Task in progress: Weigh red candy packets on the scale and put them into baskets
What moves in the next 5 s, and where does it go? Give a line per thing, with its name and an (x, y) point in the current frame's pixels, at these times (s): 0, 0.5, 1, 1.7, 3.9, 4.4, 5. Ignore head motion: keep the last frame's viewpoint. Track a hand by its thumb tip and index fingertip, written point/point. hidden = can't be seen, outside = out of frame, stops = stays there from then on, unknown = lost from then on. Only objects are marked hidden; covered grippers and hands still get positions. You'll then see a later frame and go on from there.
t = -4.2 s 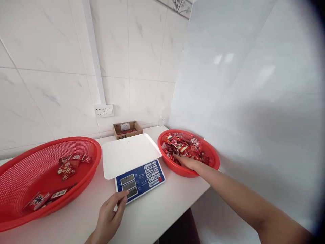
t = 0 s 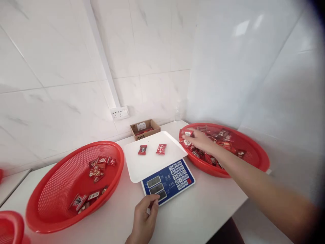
red candy packet with white label: (188, 134) (163, 139) (167, 139) (163, 143) (156, 146) stops
right hand: (183, 137)/(182, 134) (158, 145)/(158, 141) (162, 144)/(160, 140) (159, 145)/(160, 144) (228, 155)/(226, 152) (224, 153)/(228, 155) (198, 141)/(194, 138)

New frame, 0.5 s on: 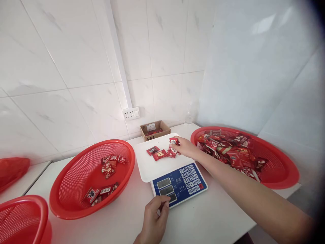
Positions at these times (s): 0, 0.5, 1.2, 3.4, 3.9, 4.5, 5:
red candy packet with white label: (174, 141) (178, 141) (174, 145) (166, 147) stops
right hand: (169, 146)/(169, 143) (174, 145)/(171, 141) (170, 147)/(171, 145) (246, 163)/(244, 159) (241, 160)/(246, 163) (212, 145)/(208, 142) (185, 153)/(180, 148)

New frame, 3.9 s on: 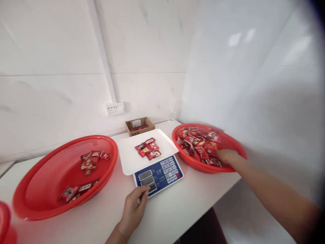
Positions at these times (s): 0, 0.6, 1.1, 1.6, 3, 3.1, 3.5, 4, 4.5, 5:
red plastic basket: (67, 175) (67, 175) (67, 175) (67, 175) (38, 183) hidden hidden hidden hidden hidden
red plastic basket: (4, 224) (4, 224) (4, 224) (4, 224) (4, 224) (4, 224) hidden outside outside outside
left hand: (147, 192)/(149, 190) (146, 193)/(150, 191) (145, 193)/(150, 191) (141, 191)/(147, 187) (39, 194)/(51, 181) (5, 212)/(29, 189) outside/(24, 202) (39, 230)/(25, 221) (17, 227)/outside (36, 207)/(44, 186)
right hand: (210, 151)/(213, 154) (188, 139)/(185, 136) (164, 147)/(161, 143) (194, 163)/(192, 158) stops

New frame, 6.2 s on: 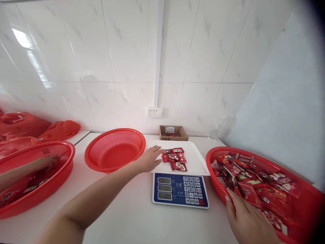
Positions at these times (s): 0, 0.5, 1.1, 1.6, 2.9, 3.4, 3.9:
red candy packet with yellow label: (169, 158) (169, 158) (168, 157) (151, 144) (115, 157) stops
red candy packet with oval logo: (179, 166) (179, 166) (179, 166) (179, 166) (179, 166) (161, 154) (127, 161)
left hand: (161, 160)/(164, 151) (165, 148)/(168, 145) (162, 158)/(164, 153) (148, 149)/(150, 148) (173, 171)/(175, 161) (155, 158)/(162, 155) (170, 161)/(169, 148)

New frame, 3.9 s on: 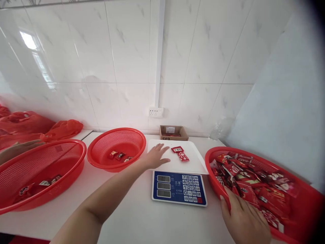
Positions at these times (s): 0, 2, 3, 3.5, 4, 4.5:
left hand: (170, 159)/(168, 147) (124, 165)/(124, 160) (155, 182)/(158, 181) (155, 183)/(156, 181) stops

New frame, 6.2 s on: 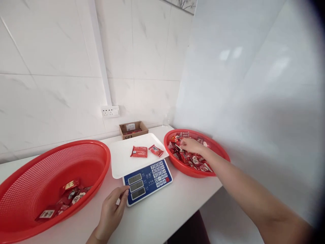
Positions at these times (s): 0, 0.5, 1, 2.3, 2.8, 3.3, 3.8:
small red candy packet: hidden hidden hidden (192, 145) (146, 141) (146, 136) hidden
right hand: (179, 149)/(180, 146) (202, 154)/(198, 145) (200, 166)/(198, 163) (189, 146)/(193, 149) (141, 143)/(144, 144) (146, 135)/(146, 133) (133, 162)/(135, 150)

